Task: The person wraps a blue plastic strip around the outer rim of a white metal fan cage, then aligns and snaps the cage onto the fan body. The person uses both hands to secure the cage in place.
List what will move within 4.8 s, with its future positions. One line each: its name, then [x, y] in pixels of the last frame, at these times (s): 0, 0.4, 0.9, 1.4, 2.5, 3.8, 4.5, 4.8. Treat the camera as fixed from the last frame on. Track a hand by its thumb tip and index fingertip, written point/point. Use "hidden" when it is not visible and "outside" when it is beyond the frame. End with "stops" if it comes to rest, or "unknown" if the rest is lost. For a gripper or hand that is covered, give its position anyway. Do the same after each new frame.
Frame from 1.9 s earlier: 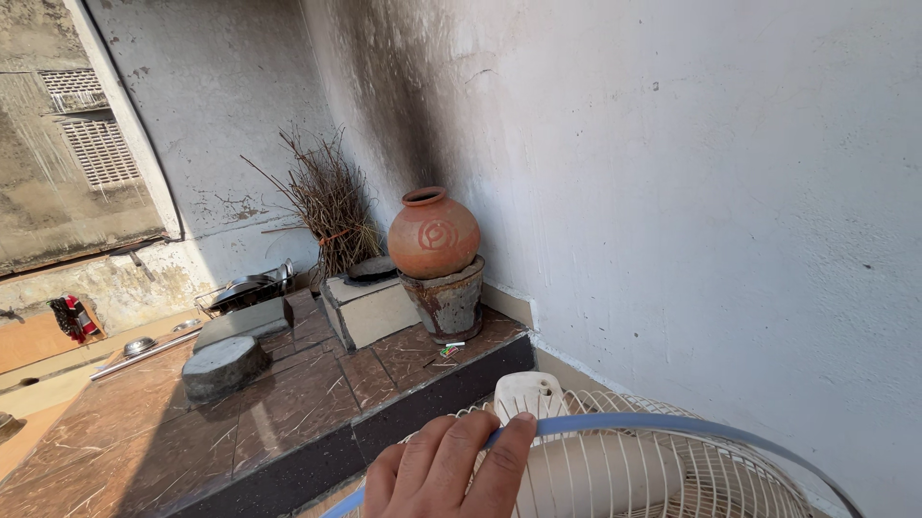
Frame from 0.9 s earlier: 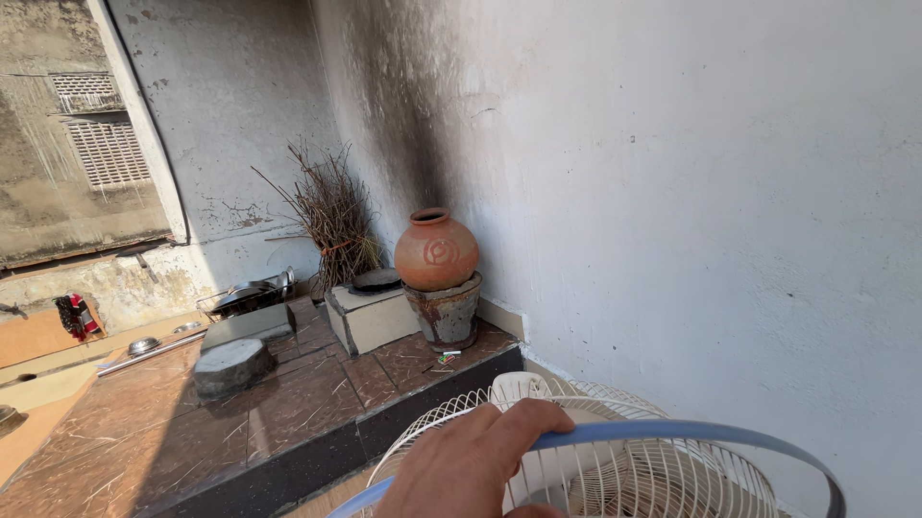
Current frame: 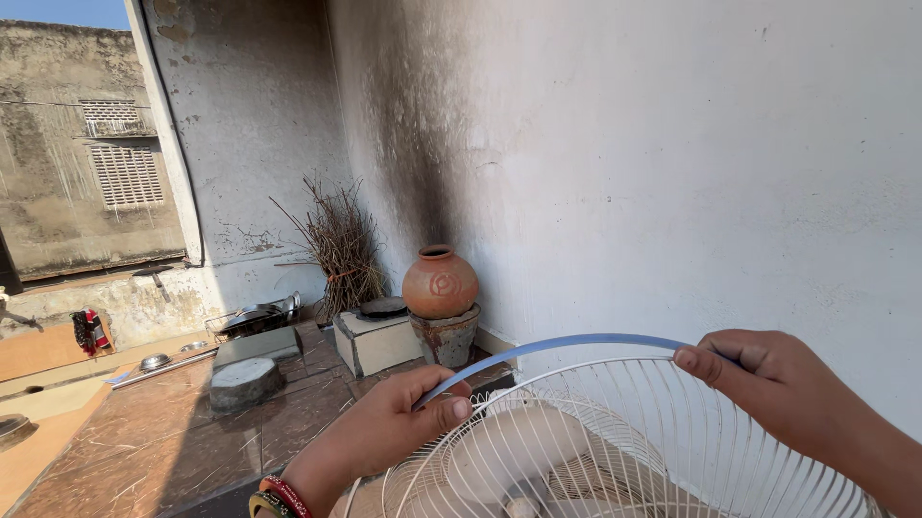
blue plastic rim strip: [576, 340] [579, 310] [557, 377] [568, 294] [562, 362] [660, 406] [734, 342] [799, 350]
white wire front fan cage: [634, 460] [601, 445] [562, 461] [588, 415] [588, 451] [698, 462] [824, 486] [907, 492]
left hand: [479, 405]/[473, 404] [470, 362]/[478, 383] [533, 397]/[513, 417] [414, 385]/[433, 420] [524, 395]/[532, 416] [673, 480]/[645, 459] [778, 448]/[746, 417] [763, 414]/[724, 345]
right hand: [670, 352]/[700, 395] [689, 330]/[698, 378] [549, 405]/[614, 425] [684, 300]/[710, 346] [571, 372]/[644, 395] [657, 352]/[701, 382] [868, 436]/[822, 390] outside/[886, 358]

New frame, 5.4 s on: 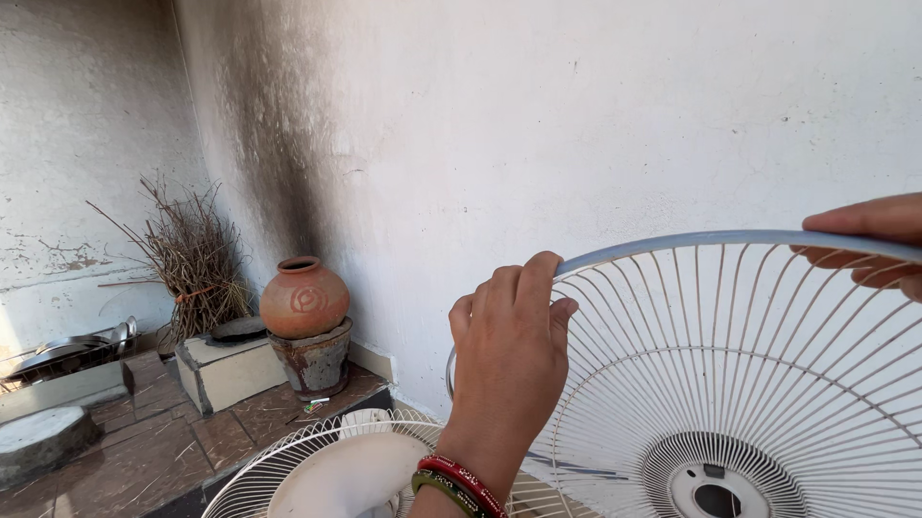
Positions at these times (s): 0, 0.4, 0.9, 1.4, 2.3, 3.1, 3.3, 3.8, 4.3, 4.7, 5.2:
blue plastic rim strip: [691, 239] [682, 32] [400, 269] [408, 316] [412, 318] [408, 319] [412, 321] [415, 318] [414, 317] [422, 318] [429, 333]
white wire front fan cage: [716, 446] [615, 320] [396, 398] [410, 398] [408, 400] [411, 400] [411, 401] [413, 400] [412, 400] [418, 398] [425, 403]
left hand: [573, 303]/[553, 275] [505, 114]/[476, 117] [278, 306]/[270, 278] [281, 362]/[276, 336] [287, 365]/[270, 358] [296, 354]/[282, 345] [299, 356]/[286, 342] [304, 353]/[275, 360] [299, 354]/[271, 369] [314, 354]/[292, 363] [321, 378]/[289, 392]

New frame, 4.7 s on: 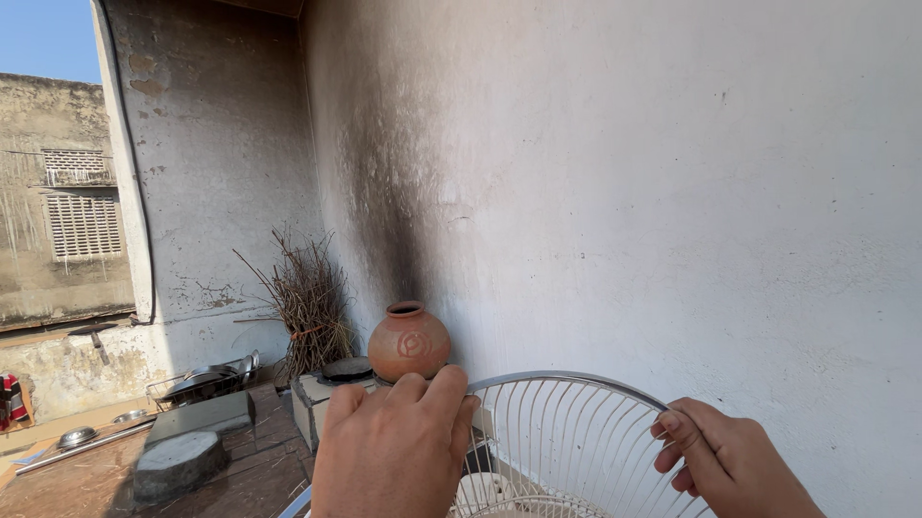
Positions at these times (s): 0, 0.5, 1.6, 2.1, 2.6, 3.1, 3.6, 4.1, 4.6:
blue plastic rim strip: [562, 374] [568, 391] [570, 398] [558, 393] [554, 395] [551, 409] [570, 431] stops
white wire front fan cage: [562, 463] [568, 469] [569, 476] [565, 471] [560, 469] [558, 476] [569, 486] stops
left hand: [464, 409]/[442, 416] [469, 434]/[437, 446] [466, 452]/[472, 409] [459, 444]/[457, 417] [450, 430]/[434, 436] [469, 447]/[448, 454] [497, 476]/[489, 427] [488, 478]/[477, 453] [490, 466]/[460, 476]
right hand: [663, 406]/[664, 442] [676, 411]/[674, 433] [674, 413]/[669, 419] [652, 418]/[656, 416] [650, 428]/[665, 433] [644, 426]/[657, 460] [632, 446]/[653, 468] [622, 444]/[644, 446] [623, 442]/[646, 451]

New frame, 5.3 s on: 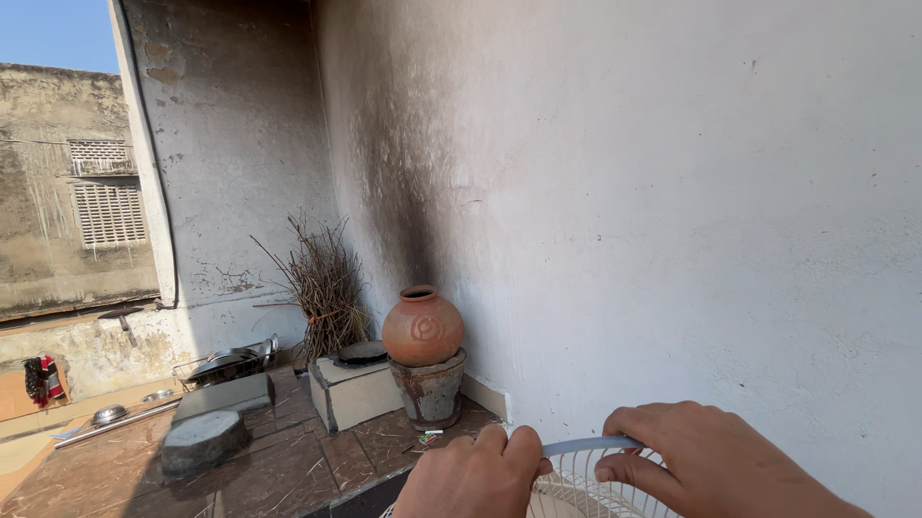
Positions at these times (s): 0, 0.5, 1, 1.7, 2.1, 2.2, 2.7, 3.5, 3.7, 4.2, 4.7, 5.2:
blue plastic rim strip: [583, 443] [567, 423] [571, 399] [570, 391] [558, 378] [560, 374] [555, 391] [549, 415] [542, 446] [530, 453] [539, 424] [533, 425]
white wire front fan cage: [583, 489] [572, 477] [586, 463] [581, 456] [576, 451] [571, 448] [570, 459] [553, 469] [538, 483] [531, 486] [550, 473] [548, 474]
left hand: [545, 469]/[503, 465] [508, 459]/[489, 437] [470, 456]/[442, 455] [445, 435]/[444, 442] [444, 430]/[437, 437] [444, 431]/[439, 440] [450, 445]/[441, 451] [445, 462]/[441, 440] [489, 469]/[478, 456] [487, 480]/[467, 449] [459, 480]/[441, 457] [452, 481]/[432, 484]
right hand: [596, 463]/[626, 467] [616, 441]/[657, 457] [663, 416]/[691, 428] [673, 407]/[692, 410] [656, 402]/[693, 420] [654, 400]/[689, 413] [644, 415]/[653, 396] [619, 451]/[651, 462] [565, 472]/[595, 475] [578, 469]/[619, 489] [605, 446]/[641, 460] [600, 445]/[639, 462]

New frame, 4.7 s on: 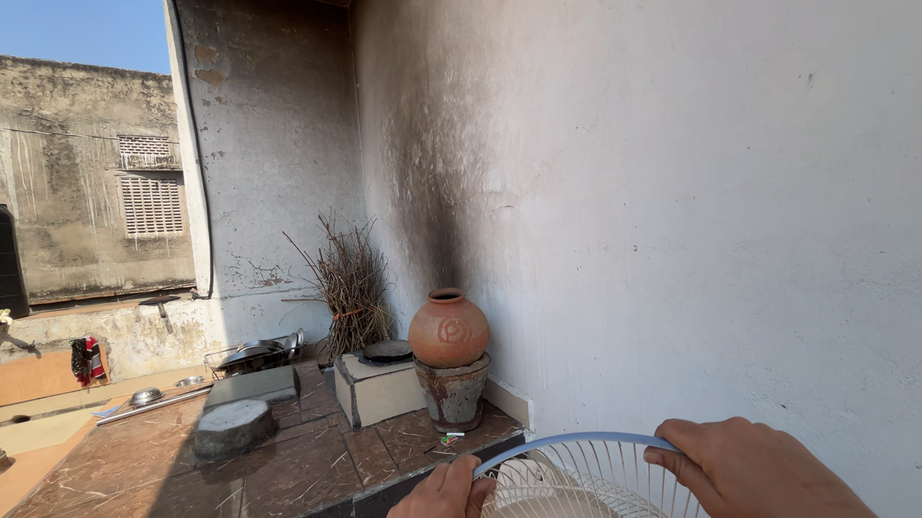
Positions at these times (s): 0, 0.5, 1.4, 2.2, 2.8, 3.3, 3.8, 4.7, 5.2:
blue plastic rim strip: [573, 436] [567, 436] [550, 411] [554, 386] [555, 365] [561, 338] [563, 333] [568, 336] [566, 341]
white wire front fan cage: [583, 486] [582, 487] [564, 481] [575, 473] [577, 466] [590, 456] [591, 455] [601, 454] [599, 457]
left hand: [488, 486]/[470, 462] [480, 486]/[459, 489] [439, 477]/[428, 473] [430, 487]/[415, 456] [428, 472]/[416, 461] [412, 469]/[401, 460] [410, 464]/[394, 459] [404, 463]/[405, 446] [408, 466]/[407, 451]
right hand: [645, 462]/[681, 479] [641, 461]/[679, 481] [648, 442]/[685, 469] [670, 414]/[704, 460] [681, 398]/[719, 442] [707, 378]/[750, 426] [703, 376]/[748, 426] [708, 377]/[757, 424] [709, 378]/[756, 430]

